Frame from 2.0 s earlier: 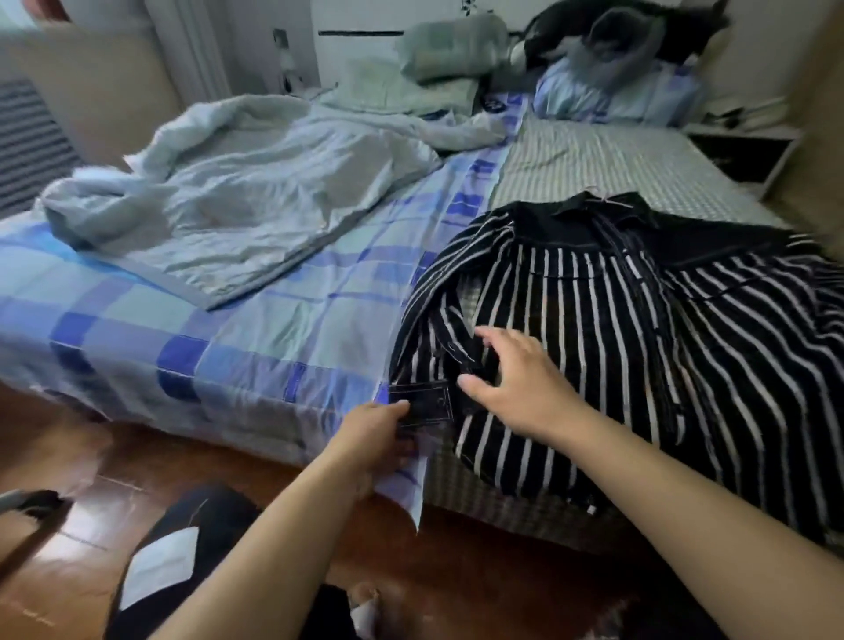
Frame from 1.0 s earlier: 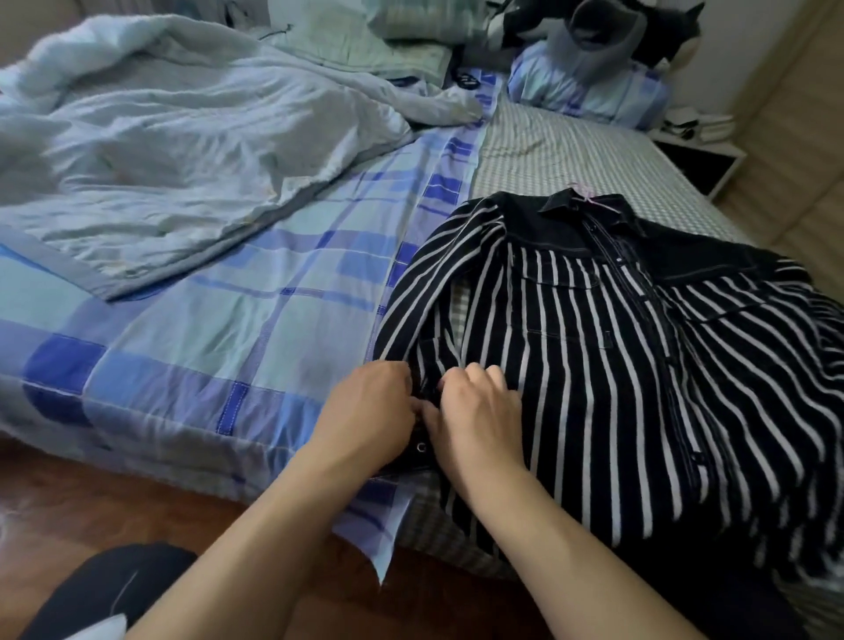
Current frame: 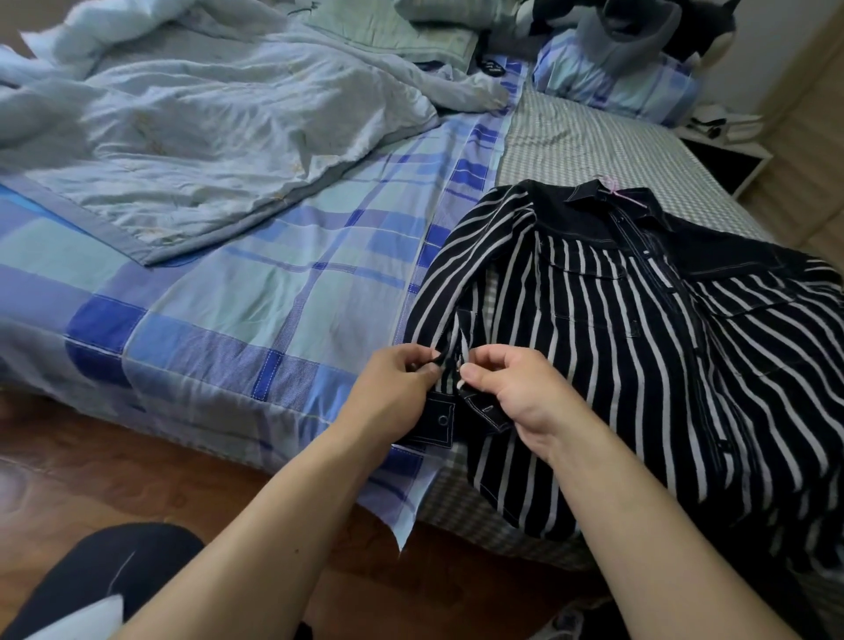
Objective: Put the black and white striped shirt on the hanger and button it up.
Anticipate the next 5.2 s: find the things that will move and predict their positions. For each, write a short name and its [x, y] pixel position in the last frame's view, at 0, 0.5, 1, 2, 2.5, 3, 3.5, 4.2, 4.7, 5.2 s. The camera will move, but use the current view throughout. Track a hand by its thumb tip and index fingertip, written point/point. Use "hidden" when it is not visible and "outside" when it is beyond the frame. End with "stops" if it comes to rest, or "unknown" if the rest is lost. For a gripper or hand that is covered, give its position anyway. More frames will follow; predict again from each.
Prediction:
black and white striped shirt: [653, 350] [645, 352] [642, 353] [643, 350] [647, 347] [658, 348] [693, 365] [655, 353] [645, 352] [646, 354]
left hand: [438, 363]/[451, 365] [442, 364]/[443, 363] [449, 363]/[449, 364] [432, 348]/[445, 353] [438, 347]/[446, 343] [440, 351]/[442, 343] [427, 442]/[435, 477] [391, 411]/[384, 420] [417, 401]/[420, 390] [409, 391]/[408, 384]
right hand: [459, 371]/[454, 367] [459, 374]/[457, 364] [458, 380]/[461, 364] [448, 361]/[449, 359] [454, 352]/[449, 359] [470, 358]/[462, 360] [464, 432]/[469, 405] [457, 382]/[439, 396] [439, 374]/[422, 389] [434, 374]/[417, 391]

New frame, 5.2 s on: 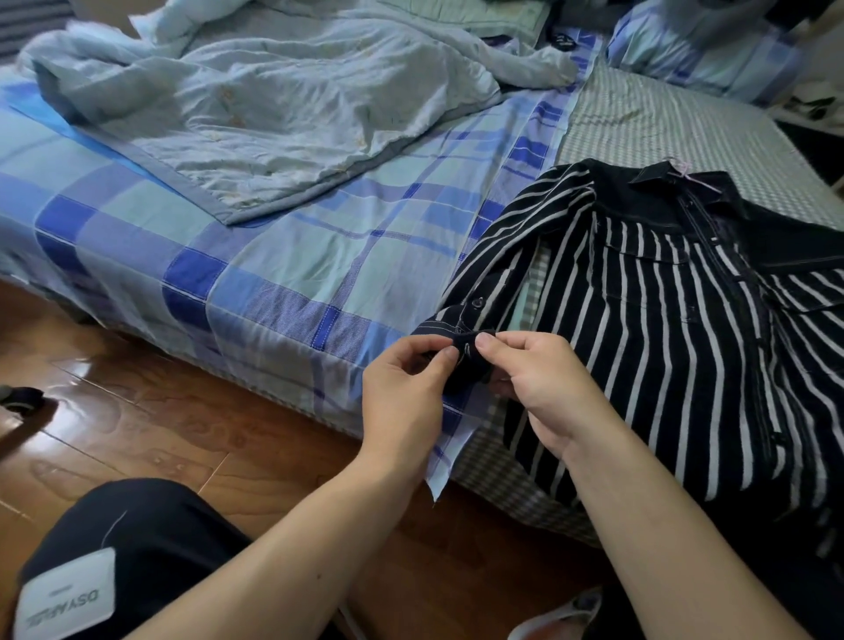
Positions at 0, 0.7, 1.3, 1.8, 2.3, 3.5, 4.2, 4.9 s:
black and white striped shirt: [696, 330] [695, 326] [690, 326] [685, 321] [690, 322] [688, 320] [699, 329] [755, 348]
left hand: [454, 350]/[453, 343] [452, 356]/[440, 348] [438, 359]/[430, 352] [436, 337]/[410, 328] [432, 343]/[423, 333] [446, 334]/[429, 327] [444, 348]/[429, 339] [496, 312]/[469, 332]
right hand: [479, 337]/[462, 351] [485, 366]/[462, 348] [464, 350]/[453, 348] [458, 314]/[460, 314] [448, 338]/[443, 328] [457, 330]/[455, 333] [457, 354]/[448, 346] [730, 321]/[710, 311]

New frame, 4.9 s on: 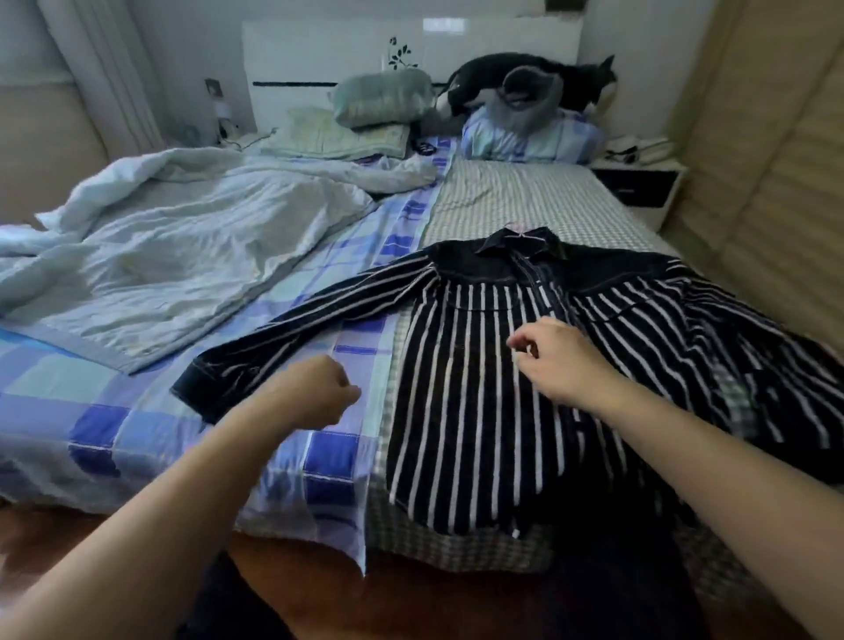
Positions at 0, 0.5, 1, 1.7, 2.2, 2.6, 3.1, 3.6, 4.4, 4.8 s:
black and white striped shirt: [541, 363] [560, 362] [531, 368] [536, 376] [541, 354] [521, 321] stops
left hand: [350, 389]/[333, 410] [445, 417]/[416, 371] [352, 391]/[374, 389] [493, 465]/[491, 463] [553, 384]/[547, 391] [493, 261]/[495, 249] [521, 264]/[510, 259] [521, 268]/[518, 265] [518, 263]/[520, 263] [523, 260]/[516, 267]
right hand: [517, 349]/[508, 345] [732, 442]/[767, 453] [729, 426]/[727, 395] [614, 479]/[618, 452] [604, 352]/[592, 363] [564, 264]/[548, 249] [554, 249]/[573, 246] [534, 249]/[546, 233] [518, 270]/[533, 261] [521, 273]/[533, 262]

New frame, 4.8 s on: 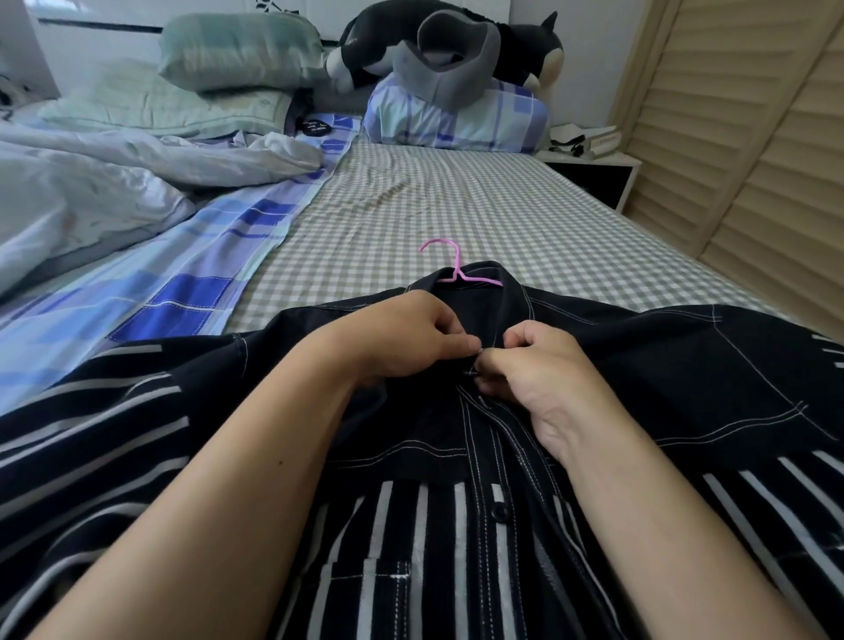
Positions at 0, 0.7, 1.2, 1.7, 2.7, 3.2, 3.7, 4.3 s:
black and white striped shirt: [491, 508] [491, 506] [493, 506] [491, 509] [491, 509] [493, 505] [485, 514] [493, 594]
left hand: [481, 342]/[464, 357] [469, 329]/[454, 343] [476, 343]/[471, 355] [456, 340]/[463, 327] [449, 345]/[453, 353] [459, 346]/[491, 354] [454, 328]/[425, 305] [469, 463]/[464, 439]
right hand: [476, 370]/[505, 350] [470, 356]/[490, 339] [468, 342]/[475, 320] [487, 322]/[487, 280] [464, 350]/[470, 345] [522, 292]/[530, 288] [476, 347]/[485, 339] [463, 422]/[500, 393]

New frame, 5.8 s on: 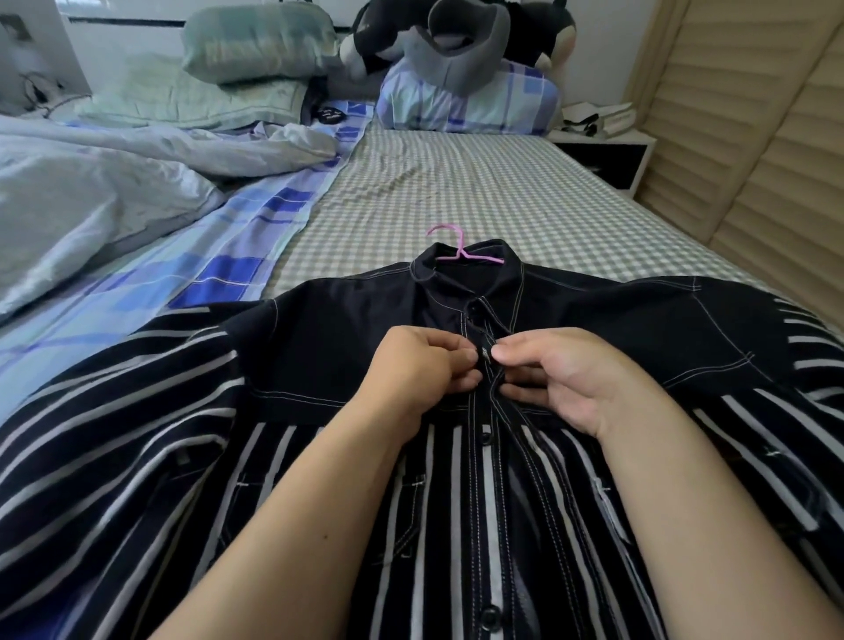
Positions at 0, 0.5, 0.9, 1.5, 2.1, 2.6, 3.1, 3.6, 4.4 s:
black and white striped shirt: [488, 482] [489, 480] [488, 477] [488, 479] [488, 481] [490, 481] [494, 500] [504, 523] [498, 523]
left hand: [473, 359]/[478, 359] [472, 361]/[476, 360] [470, 347]/[478, 354] [463, 345]/[461, 335] [461, 350]/[455, 339] [470, 345]/[465, 341] [449, 366]/[459, 369] [506, 473]/[492, 426] [465, 454]/[477, 462]
right hand: [490, 357]/[485, 350] [486, 352]/[483, 344] [511, 365]/[481, 353] [476, 345]/[472, 343] [485, 353]/[480, 349] [476, 356]/[476, 356] [486, 341]/[494, 372] [514, 433]/[548, 437] [481, 455]/[487, 451]

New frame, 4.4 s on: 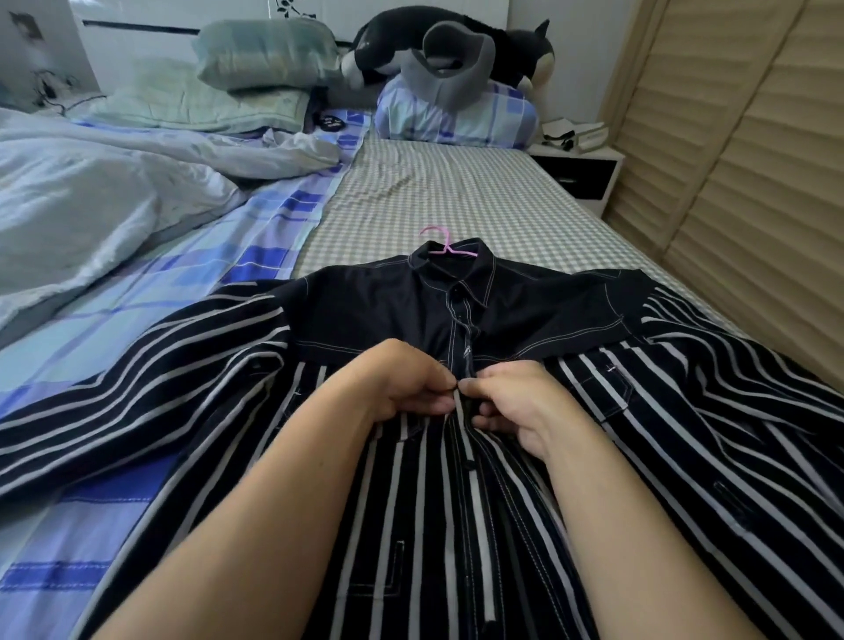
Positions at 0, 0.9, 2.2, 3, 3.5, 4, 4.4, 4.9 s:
black and white striped shirt: [468, 435] [470, 439] [469, 434] [500, 590] outside [485, 523] [501, 512] [499, 513]
left hand: [447, 385]/[454, 388] [450, 380]/[455, 381] [457, 378]/[446, 379] outside outside [460, 472]/[467, 449] [476, 483]/[483, 488] [471, 479]/[479, 485]
right hand: [457, 387]/[462, 385] [464, 390]/[464, 382] [470, 390]/[464, 392] outside outside [493, 481]/[498, 482] [516, 486]/[509, 490] [501, 483]/[487, 468]

